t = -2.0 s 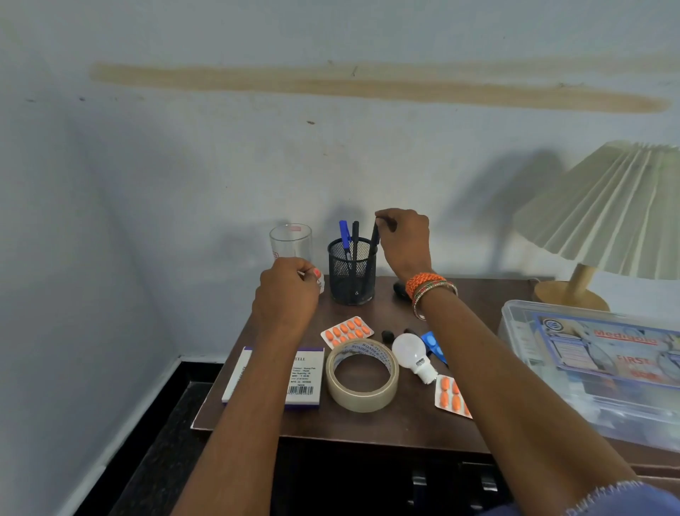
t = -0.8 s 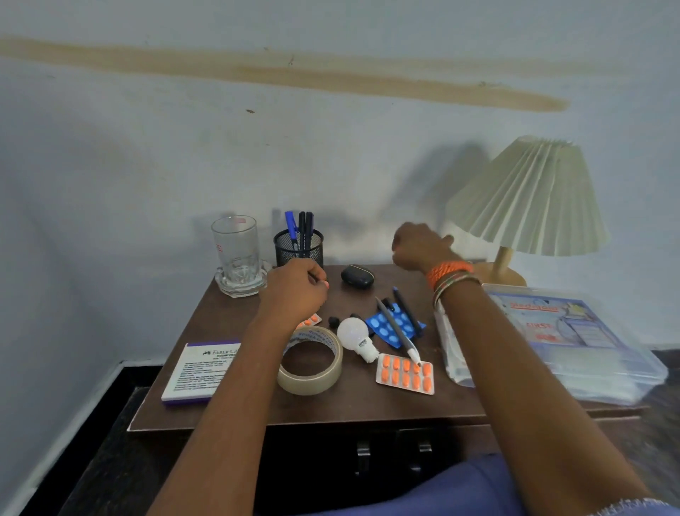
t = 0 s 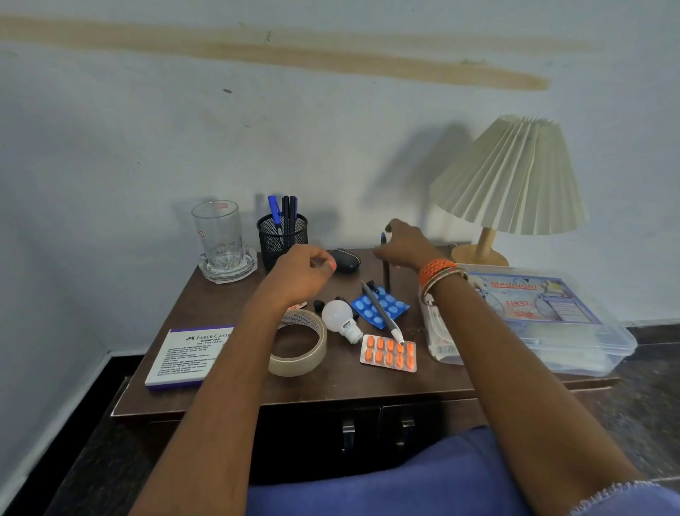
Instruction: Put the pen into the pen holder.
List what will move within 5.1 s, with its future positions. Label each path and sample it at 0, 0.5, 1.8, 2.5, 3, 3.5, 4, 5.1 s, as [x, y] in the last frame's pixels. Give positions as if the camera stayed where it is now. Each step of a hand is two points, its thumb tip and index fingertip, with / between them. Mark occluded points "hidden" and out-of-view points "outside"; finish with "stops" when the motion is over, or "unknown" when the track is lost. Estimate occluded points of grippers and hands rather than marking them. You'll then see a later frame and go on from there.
dark pen with blue tip: [386, 263] [331, 224] [315, 245] [319, 241] [315, 228] [311, 223] [263, 216] [268, 216]
black pen cap: hidden hidden [357, 219] [366, 211] [335, 208] [331, 205] hidden hidden
left hand: [333, 259]/[337, 260] [323, 250]/[325, 247] [296, 258]/[307, 258] [298, 257]/[309, 253] [290, 247]/[303, 243] [287, 246]/[302, 246] [248, 254]/[236, 227] [337, 267]/[352, 260]
right hand: [378, 249]/[384, 236] [325, 235]/[336, 213] [367, 211]/[366, 207] [377, 203]/[385, 199] [345, 208]/[345, 201] [322, 218]/[335, 199] [269, 199]/[262, 187] [380, 257]/[384, 266]

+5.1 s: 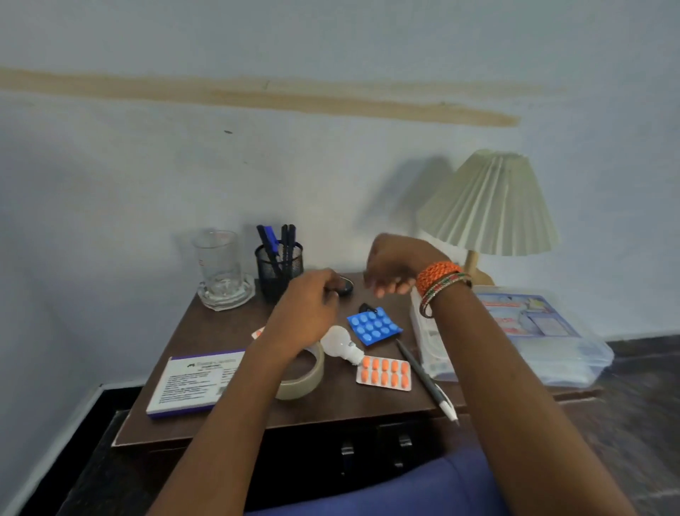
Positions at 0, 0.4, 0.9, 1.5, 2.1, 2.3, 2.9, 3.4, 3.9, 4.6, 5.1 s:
grey pen with white end: [427, 381] [427, 381] [402, 345] [368, 297] [279, 242] [271, 238] [281, 249] [276, 248] [308, 264] [297, 239] [288, 259]
left hand: [331, 290]/[344, 283] [362, 307]/[375, 306] [357, 309]/[367, 307] [363, 280]/[378, 284] [282, 234]/[286, 229] [272, 232]/[276, 227] [284, 245]/[290, 239] [278, 242]/[283, 238] [305, 280]/[304, 273] [248, 273]/[255, 260] [257, 278]/[270, 267]
right hand: [370, 280]/[374, 288] [406, 309]/[403, 300] [377, 308]/[387, 311] [369, 247]/[377, 261] [294, 304]/[290, 228] [293, 287]/[287, 228] [294, 297]/[290, 253] [287, 301]/[286, 246] [316, 244]/[321, 226] [313, 211]/[319, 210] [298, 229]/[302, 233]

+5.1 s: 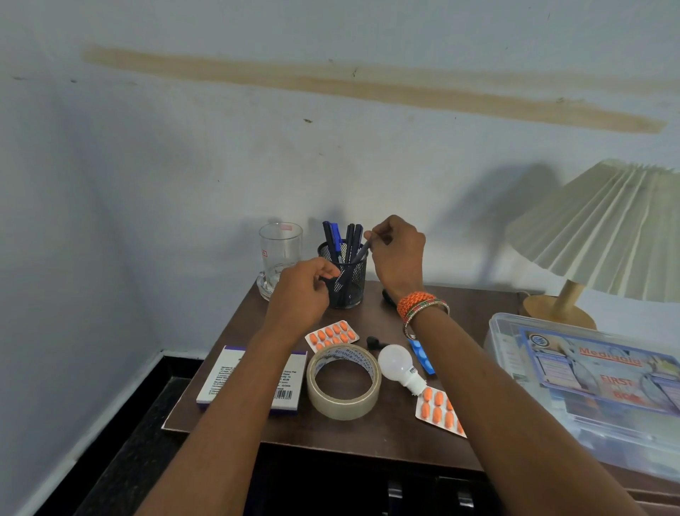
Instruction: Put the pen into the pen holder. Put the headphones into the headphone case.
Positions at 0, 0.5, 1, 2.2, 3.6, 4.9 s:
black earbud case: [389, 297] [389, 297] [389, 297] [389, 297] [380, 233] [377, 253]
left hand: [321, 279]/[335, 269] [314, 278]/[330, 268] [313, 275]/[329, 264] [383, 365]/[379, 323] [363, 229]/[351, 204] [371, 267]/[368, 226]
right hand: [370, 231]/[373, 237] [383, 250]/[376, 234] [374, 271]/[383, 216] [427, 319]/[418, 313] [388, 230]/[390, 212] [431, 225]/[407, 230]

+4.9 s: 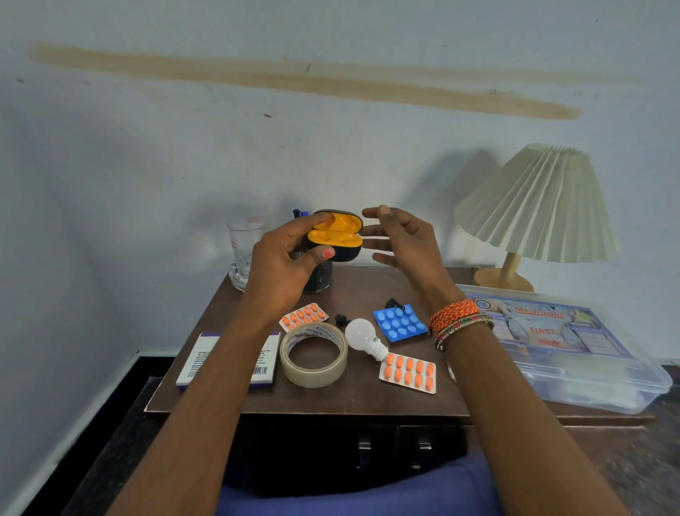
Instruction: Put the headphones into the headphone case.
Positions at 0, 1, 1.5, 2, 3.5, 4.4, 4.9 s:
black earbud case: [336, 236] [331, 237] [327, 233] [322, 233] [317, 239] [310, 243] [311, 238]
black earbud: [393, 303] [383, 291] [373, 233] [345, 217] [307, 236] [301, 240] [298, 235]
black earbud: [341, 320] [341, 320] [341, 320] [341, 320] [341, 320] [347, 284] [350, 260]
left hand: [331, 249]/[327, 213] [330, 248]/[322, 214] [326, 246]/[318, 212] [322, 244]/[311, 211] [318, 248]/[294, 218] [315, 253]/[291, 215] [314, 248]/[291, 210]
right hand: [382, 209]/[362, 214] [385, 286]/[390, 284] [379, 232]/[377, 228] [356, 225]/[353, 213] [364, 225]/[344, 215] [337, 318]/[345, 304] [356, 255]/[349, 249]

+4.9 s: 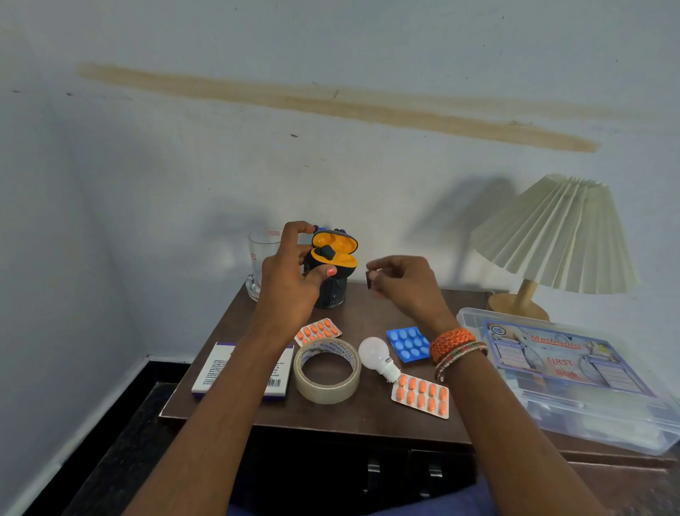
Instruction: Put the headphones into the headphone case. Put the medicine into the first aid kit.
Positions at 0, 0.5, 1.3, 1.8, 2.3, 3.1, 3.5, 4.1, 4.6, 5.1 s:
black earbud case: [333, 255] [337, 256] [337, 250] [343, 254] [345, 258] [357, 258] [380, 285] [373, 296] [379, 300] [379, 300]
black earbud: [370, 279] [359, 249] [351, 250] [357, 252] hidden hidden hidden hidden hidden hidden
left hand: [335, 265]/[315, 227] [340, 267]/[319, 228] [338, 262]/[315, 223] [344, 265]/[323, 223] [342, 263]/[323, 219] [342, 269]/[333, 235] [340, 287]/[343, 258] [331, 293]/[341, 274] [359, 289]/[372, 259] [523, 407]/[533, 369]
right hand: [374, 273]/[367, 267] [367, 247]/[362, 238] [373, 273]/[354, 248] [374, 240]/[363, 236] [364, 250]/[358, 236] [357, 277]/[365, 250] [379, 297]/[386, 278] [376, 304]/[376, 283] [399, 275]/[389, 260] [585, 364]/[553, 338]

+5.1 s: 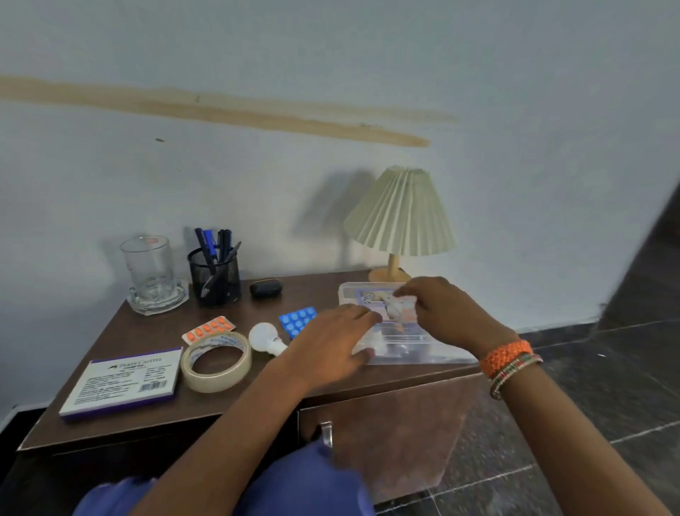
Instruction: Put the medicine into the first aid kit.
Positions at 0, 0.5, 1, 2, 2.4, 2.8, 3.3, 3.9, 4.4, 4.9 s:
clear plastic first aid box: [402, 322] [396, 322] [385, 328] [374, 337] [375, 337] [386, 329] [382, 329] [382, 329] [376, 330] [376, 330]
left hand: [373, 347]/[380, 316] [359, 341]/[374, 318] [321, 352]/[345, 323] [323, 353]/[339, 318] [316, 287]/[327, 264] [349, 328]/[357, 323] [353, 347]/[361, 361] [350, 329]/[361, 329] [250, 296]/[265, 292] [221, 317]/[233, 291]
right hand: [413, 304]/[395, 290] [441, 354]/[412, 308] [411, 373]/[398, 318] [396, 372]/[393, 336] [438, 292]/[418, 271] [446, 230]/[429, 219] [444, 226]/[429, 214] [429, 242]/[426, 211] [321, 251]/[306, 227] [286, 304]/[268, 292]

